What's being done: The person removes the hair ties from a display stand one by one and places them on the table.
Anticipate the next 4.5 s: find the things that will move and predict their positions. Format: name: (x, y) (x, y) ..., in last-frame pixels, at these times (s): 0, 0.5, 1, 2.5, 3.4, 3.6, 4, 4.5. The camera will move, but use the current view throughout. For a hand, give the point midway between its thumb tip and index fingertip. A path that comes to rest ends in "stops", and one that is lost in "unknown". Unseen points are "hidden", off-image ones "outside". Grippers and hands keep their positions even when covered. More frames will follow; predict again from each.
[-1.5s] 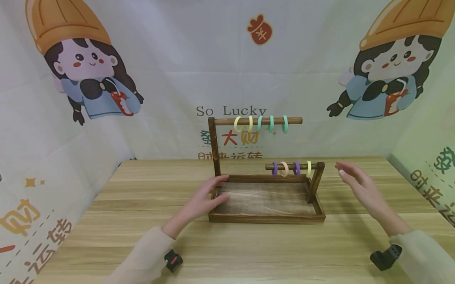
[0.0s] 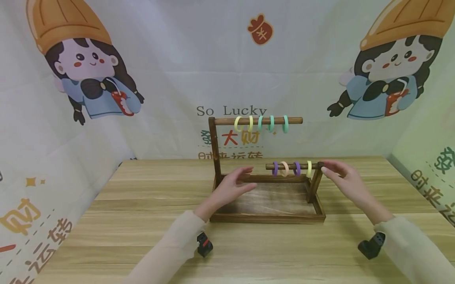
purple hair tie: (275, 169) (275, 169) (275, 169) (275, 166) (261, 167) (256, 168) (253, 171) (247, 175)
left hand: (247, 173) (255, 169) (266, 166) (269, 165) (257, 165) (252, 166) (249, 169) (244, 173)

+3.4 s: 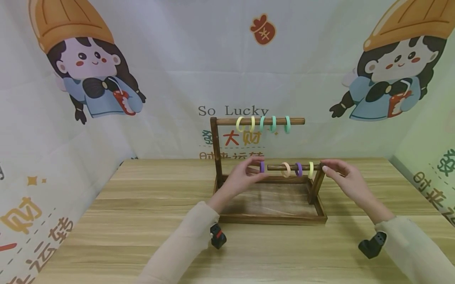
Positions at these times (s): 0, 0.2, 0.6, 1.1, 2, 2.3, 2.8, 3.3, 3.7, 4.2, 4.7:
purple hair tie: (263, 167) (258, 169) (254, 172) (248, 175) (234, 188) (230, 194) (222, 207) (216, 219) (209, 226) (200, 232) (190, 233)
left hand: (258, 165) (254, 167) (251, 169) (245, 173) (233, 185) (229, 191) (222, 204) (216, 215) (211, 222) (203, 228) (192, 229)

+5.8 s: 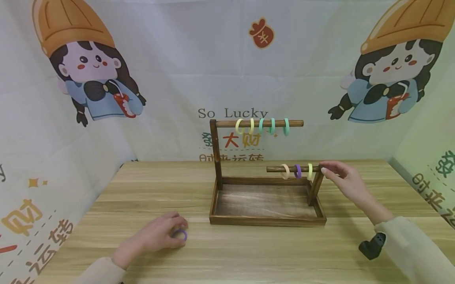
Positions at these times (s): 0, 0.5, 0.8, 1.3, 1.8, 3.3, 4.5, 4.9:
left hand: (185, 228) (203, 214) (215, 210) (232, 203) (236, 193) (263, 172) (278, 167) (279, 167)

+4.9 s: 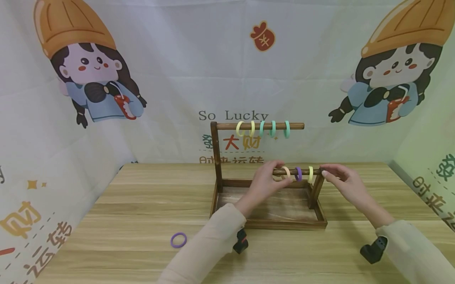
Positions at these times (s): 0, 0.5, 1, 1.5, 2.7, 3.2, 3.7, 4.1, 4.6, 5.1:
peach hair tie: (287, 173) (286, 172) (280, 171) (270, 170) (253, 173) (250, 181) (245, 188) (242, 196) (236, 206) (229, 217)
left hand: (279, 169) (277, 169) (273, 168) (266, 168) (250, 170) (248, 178) (244, 186) (241, 193) (235, 202) (229, 213)

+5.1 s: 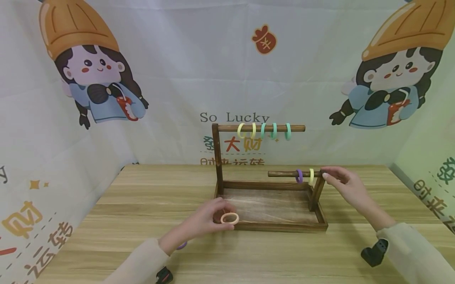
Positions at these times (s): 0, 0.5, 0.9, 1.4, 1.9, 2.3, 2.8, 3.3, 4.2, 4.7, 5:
peach hair tie: (230, 219) (224, 229) (218, 236) (211, 242) (205, 242) stops
left hand: (230, 215) (224, 225) (218, 232) (212, 237) (207, 238) (206, 237) (207, 236) (217, 229) (237, 220) (244, 210) (247, 206)

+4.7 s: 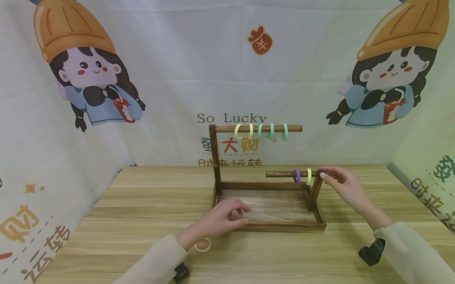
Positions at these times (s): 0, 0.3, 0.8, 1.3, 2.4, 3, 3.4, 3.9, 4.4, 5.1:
left hand: (243, 211) (245, 207) (249, 198) (253, 188) (263, 175) (270, 173) (275, 171) (282, 169) (288, 171) (289, 173)

